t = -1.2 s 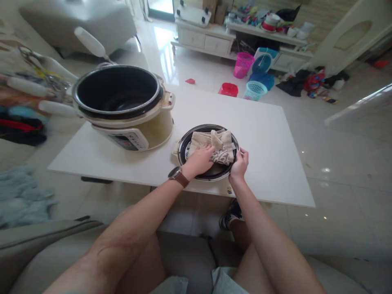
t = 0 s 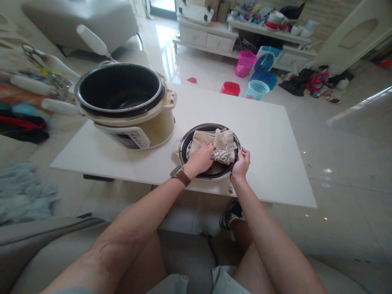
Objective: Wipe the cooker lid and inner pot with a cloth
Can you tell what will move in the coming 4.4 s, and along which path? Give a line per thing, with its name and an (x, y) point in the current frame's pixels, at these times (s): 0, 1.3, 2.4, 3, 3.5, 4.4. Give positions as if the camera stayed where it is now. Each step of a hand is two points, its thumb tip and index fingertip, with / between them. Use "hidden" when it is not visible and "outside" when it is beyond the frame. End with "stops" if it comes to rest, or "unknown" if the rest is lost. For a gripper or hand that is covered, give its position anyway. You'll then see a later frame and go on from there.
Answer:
beige patterned cloth: (216, 145) (211, 140) (226, 157) (192, 120) (219, 136) (215, 147)
left hand: (208, 159)/(216, 150) (203, 139)/(205, 140) (220, 162)/(226, 163) (199, 129)/(198, 128) (217, 150)/(223, 147) (212, 145)/(217, 145)

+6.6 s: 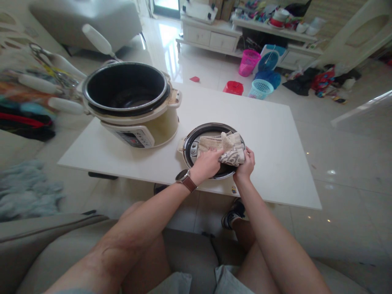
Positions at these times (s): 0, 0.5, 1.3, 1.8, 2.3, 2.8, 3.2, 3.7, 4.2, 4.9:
beige patterned cloth: (225, 147) (225, 147) (223, 146) (202, 114) (213, 133) (226, 140) (228, 151) (223, 158) (210, 130) (214, 136)
left hand: (215, 160)/(224, 155) (217, 161)/(224, 156) (214, 160)/(222, 154) (196, 124)/(197, 116) (211, 146)/(217, 141) (220, 150)/(227, 142) (224, 157)/(231, 153) (217, 160)/(224, 159) (201, 133)/(203, 134) (209, 148)/(214, 144)

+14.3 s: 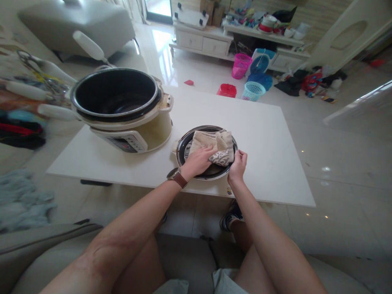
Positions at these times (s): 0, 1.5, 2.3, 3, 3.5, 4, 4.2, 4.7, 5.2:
beige patterned cloth: (214, 146) (209, 144) (218, 137) (203, 137) (212, 141) (220, 145) (223, 154) (202, 132) (206, 144)
left hand: (210, 160)/(218, 151) (205, 157)/(212, 150) (221, 146)/(224, 141) (199, 127)/(201, 129) unknown

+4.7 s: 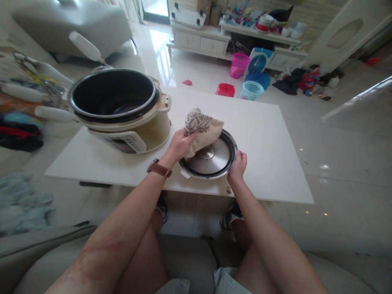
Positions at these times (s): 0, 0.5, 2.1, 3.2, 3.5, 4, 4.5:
beige patterned cloth: (201, 131) (205, 143) (193, 130) (205, 144) (217, 147) (212, 162) (228, 163)
round cooker lid: (208, 154) (206, 154) (238, 148) (274, 148) stops
left hand: (198, 132)/(200, 132) (207, 154)/(206, 152) (183, 122)/(185, 121) (197, 133)/(202, 133) (206, 138)/(214, 141) (208, 153)/(206, 141) (182, 126)/(178, 117)
right hand: (239, 150)/(236, 152) (238, 149)/(236, 151) (271, 152)/(271, 153) (291, 160)/(306, 161) (247, 153)/(240, 153) (225, 163)/(218, 157) (238, 168)/(230, 159)

